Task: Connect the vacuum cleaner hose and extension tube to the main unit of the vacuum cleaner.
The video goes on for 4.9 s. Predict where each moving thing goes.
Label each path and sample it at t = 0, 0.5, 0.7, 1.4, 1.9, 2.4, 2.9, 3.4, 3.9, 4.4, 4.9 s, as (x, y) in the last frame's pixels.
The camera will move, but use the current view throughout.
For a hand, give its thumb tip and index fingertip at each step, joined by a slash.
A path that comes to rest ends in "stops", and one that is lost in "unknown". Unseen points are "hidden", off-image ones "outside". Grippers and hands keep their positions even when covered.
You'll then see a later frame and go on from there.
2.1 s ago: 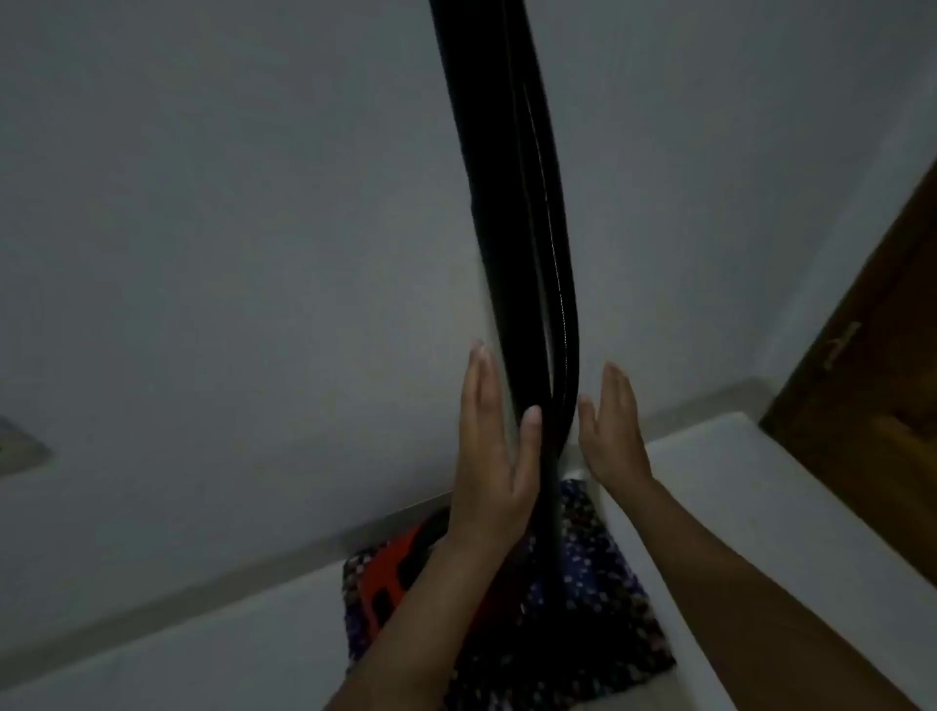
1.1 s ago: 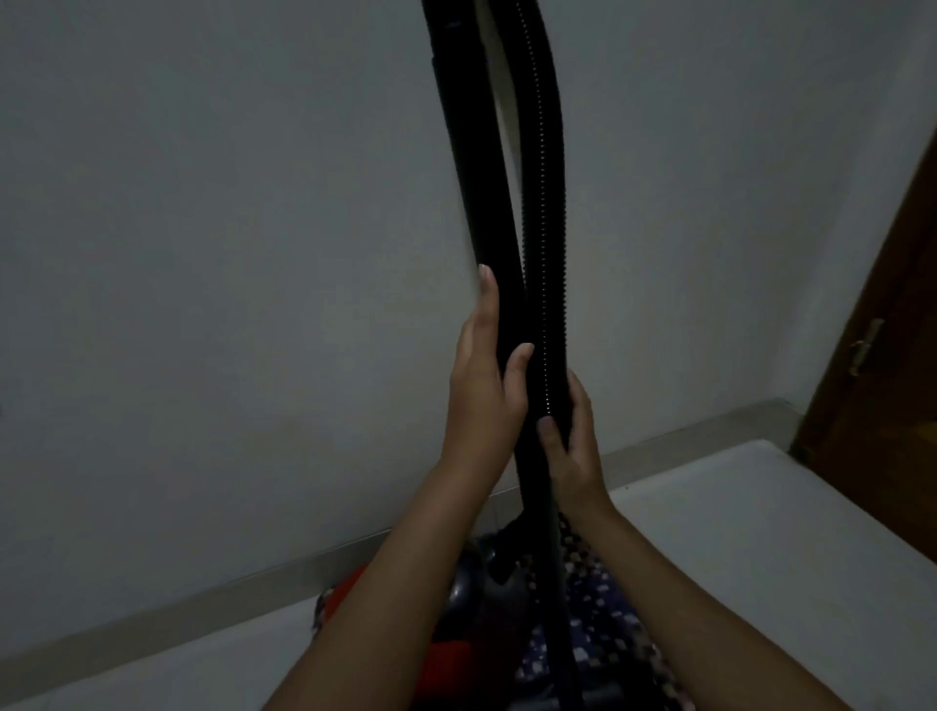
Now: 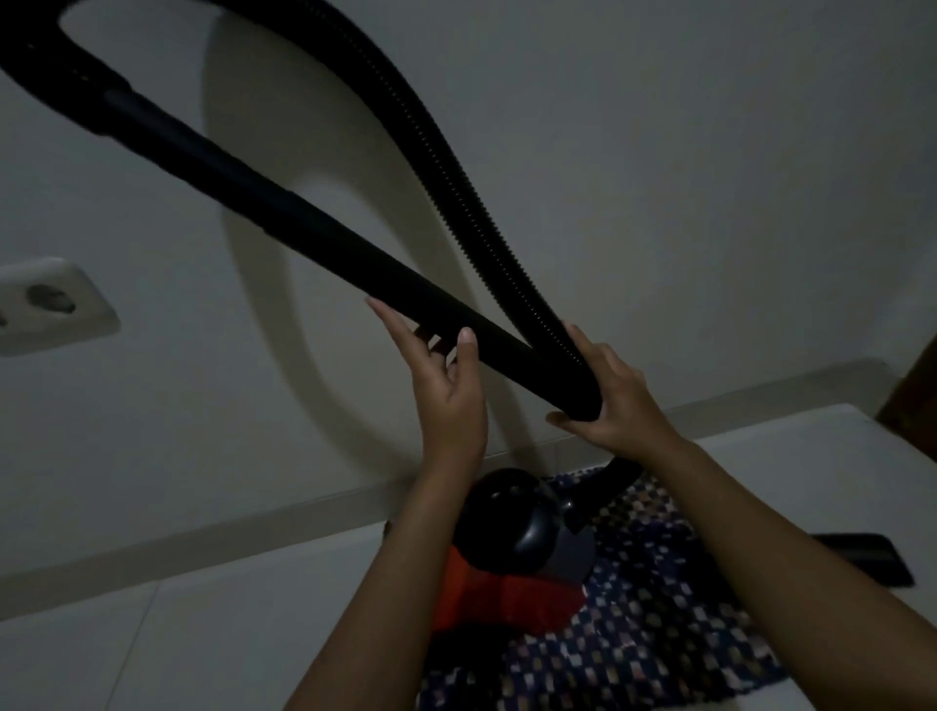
black vacuum tube with hose and floor nozzle: (520, 364) (537, 376) (546, 373) hidden hidden hidden outside outside outside outside outside
red and black vacuum cleaner canister: (505, 564) (499, 563) (497, 562) (510, 684) outside outside outside outside outside outside outside
left hand: (463, 335)/(378, 295) (515, 500)/(515, 458) (510, 508)/(516, 464) (544, 552)/(610, 460) unknown
right hand: (542, 411)/(567, 311) (566, 414)/(580, 325) (571, 414)/(585, 322) (800, 59)/outside unknown

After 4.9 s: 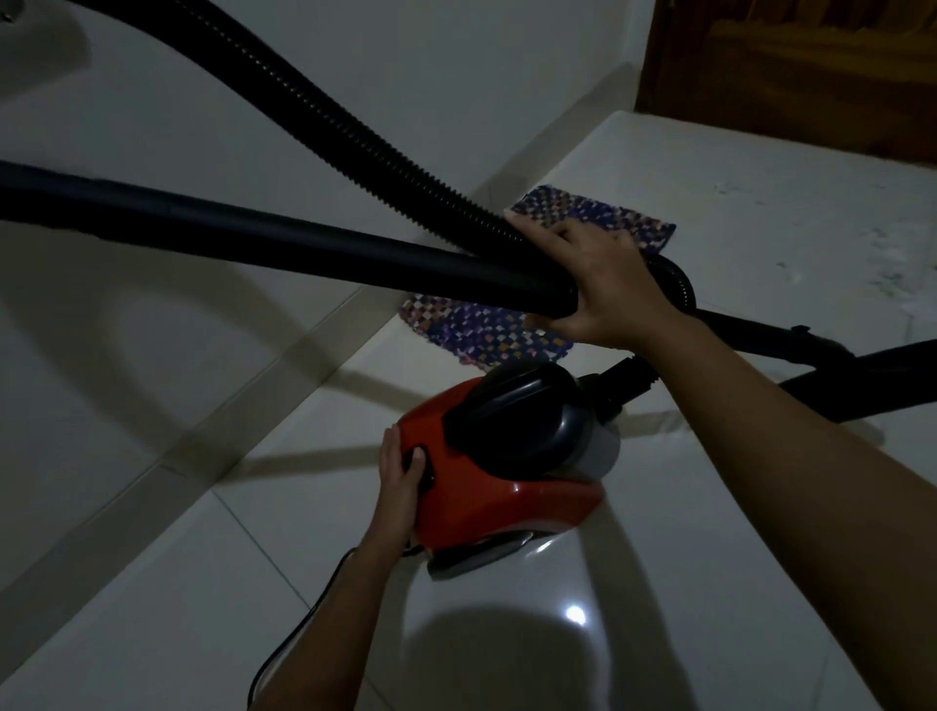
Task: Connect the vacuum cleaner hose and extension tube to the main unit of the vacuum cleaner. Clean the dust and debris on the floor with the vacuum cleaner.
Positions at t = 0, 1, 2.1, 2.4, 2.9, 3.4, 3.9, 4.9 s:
black vacuum tube with hose and floor nozzle: (505, 287) (494, 246) (479, 279) (531, 311) (593, 349) (735, 406) (870, 455) (819, 453)
left hand: (423, 440)/(401, 420) (400, 357)/(363, 306) (466, 279)/(483, 212) (532, 306)/(537, 255) (597, 346)/(607, 308) (749, 420)/(747, 367) outside/(905, 406) outside/(889, 431)
right hand: (527, 309)/(513, 209) (515, 292)/(522, 177) (547, 316)/(547, 201) (587, 336)/(589, 270) (620, 371)/(609, 333) (798, 374)/(743, 352) (847, 395)/(829, 389) (763, 386)/(781, 380)

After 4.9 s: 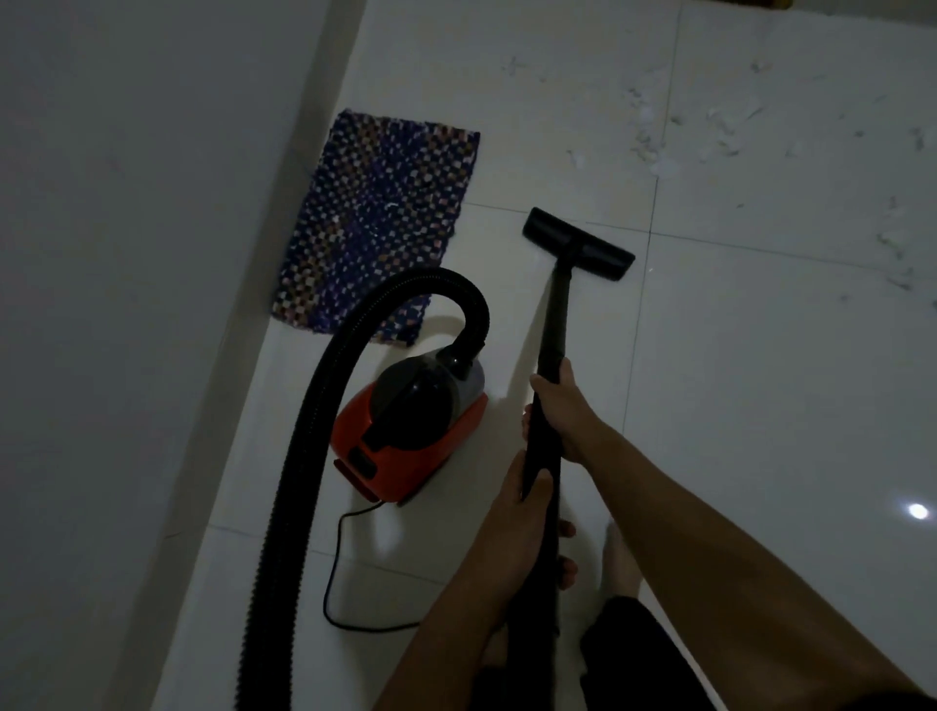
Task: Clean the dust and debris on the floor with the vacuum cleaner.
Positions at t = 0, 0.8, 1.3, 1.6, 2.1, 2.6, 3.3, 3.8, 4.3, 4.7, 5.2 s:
black vacuum tube with hose and floor nozzle: (545, 437) (591, 275) (556, 164) (553, 108) (591, 29) outside (666, 3) (615, 2) (655, 6) (669, 44) (629, 74)
left hand: (552, 466)/(553, 446) (614, 273)/(602, 268) (570, 149)/(560, 157) (566, 80)/(550, 98) outside outside outside outside outside outside (650, 19)/(648, 31)
right hand: (529, 380)/(544, 356) (566, 239)/(565, 223) (531, 135)/(539, 122) (529, 81)/(539, 76) (568, 13)/(570, 9) outside outside outside outside (650, 37)/(651, 35) (610, 62)/(616, 56)

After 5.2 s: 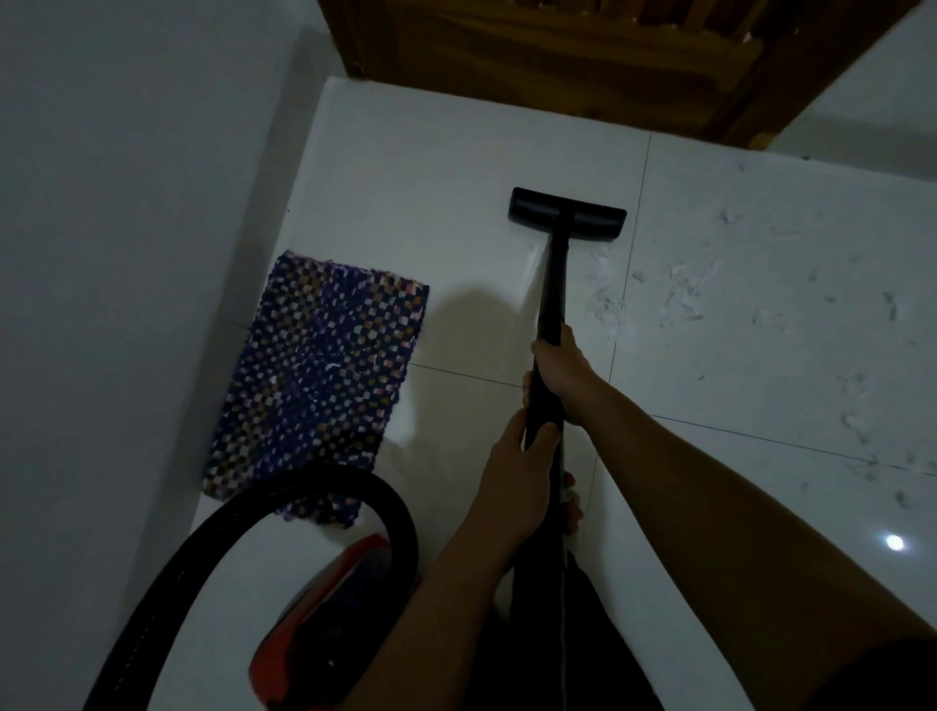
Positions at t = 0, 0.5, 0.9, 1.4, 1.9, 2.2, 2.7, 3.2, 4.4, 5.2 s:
black vacuum tube with hose and floor nozzle: (546, 403) (538, 438) (566, 484) (597, 535) (564, 593) (541, 652) outside (637, 708) (744, 349) (896, 301)
left hand: (552, 420)/(557, 401) (544, 463)/(549, 442) (576, 521)/(583, 497) (619, 586)/(614, 548) (573, 655)/(578, 616) outside/(555, 691) outside outside (778, 351)/(777, 349) outside
right hand: (535, 351)/(547, 323) (530, 382)/(544, 352) (557, 422)/(566, 394) (580, 465)/(588, 429) (553, 514)/(569, 477) (539, 568)/(555, 531) (561, 662)/(576, 622) (629, 611)/(653, 570) (727, 306)/(743, 286) (868, 259)/(878, 239)

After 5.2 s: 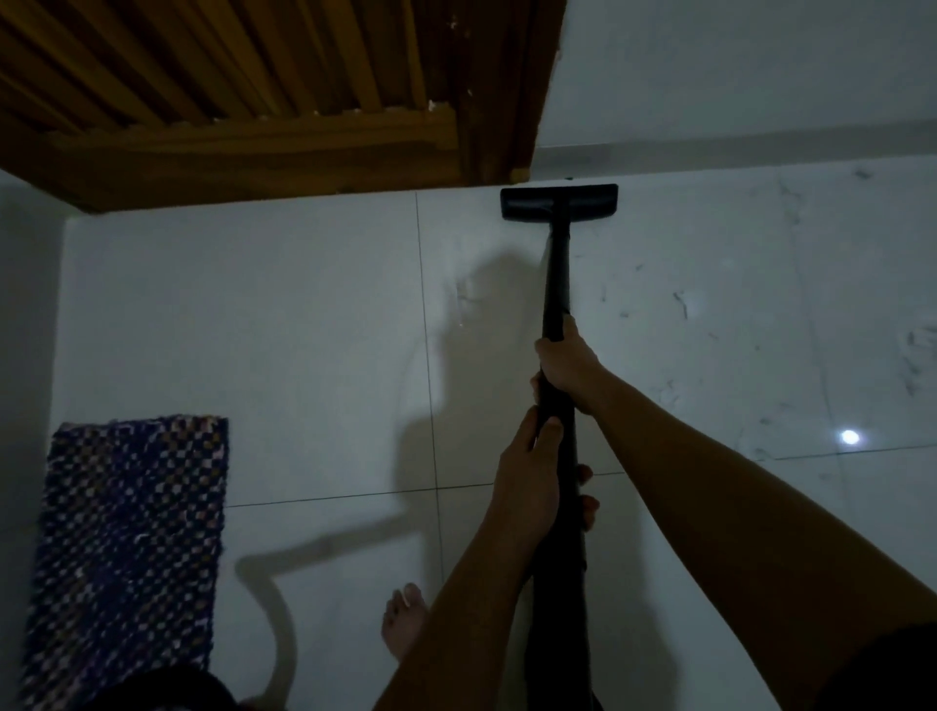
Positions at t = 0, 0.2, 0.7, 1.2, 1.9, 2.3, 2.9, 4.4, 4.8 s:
black vacuum tube with hose and floor nozzle: (556, 400) (598, 385) (650, 361) (687, 394) (643, 453) (638, 492) (597, 580) outside outside
left hand: (563, 414)/(574, 394) (612, 396)/(620, 382) (676, 368)/(686, 361) (714, 409)/(713, 394) (672, 485)/(679, 467) (662, 532)/(673, 509) (610, 643)/(619, 606) outside outside
right hand: (543, 345)/(562, 309) (580, 332)/(597, 299) (625, 312)/(636, 285) (664, 339)/(678, 316) (616, 397)/(632, 358) (612, 428)/(633, 385) (580, 500)/(607, 455) outside/(617, 670) outside

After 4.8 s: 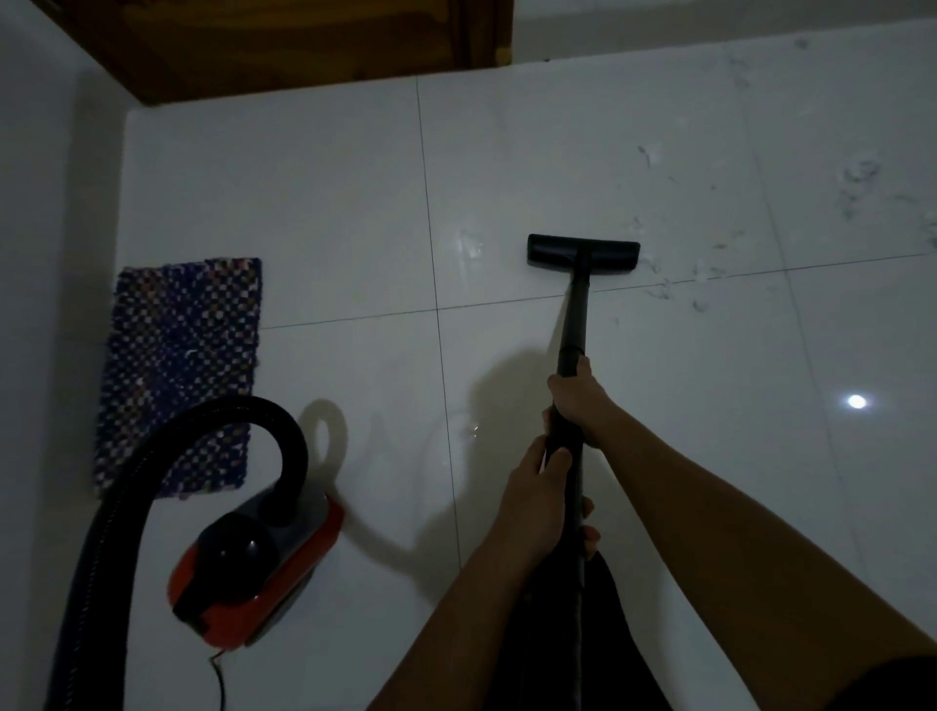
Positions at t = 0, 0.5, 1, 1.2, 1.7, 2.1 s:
black vacuum tube with hose and floor nozzle: (565, 432) (629, 515) (667, 586) (696, 618) (789, 591) (820, 556)
left hand: (570, 448)/(578, 433) (648, 546)/(661, 531) (698, 639)/(704, 617) (730, 673)/(742, 654) (847, 643)/(849, 620) (880, 594)/(874, 575)
right hand: (552, 383)/(577, 354) (608, 458)/(629, 422) (643, 520)/(667, 482) (670, 545)/(694, 508) (745, 522)/(760, 479) (766, 493)/(778, 449)

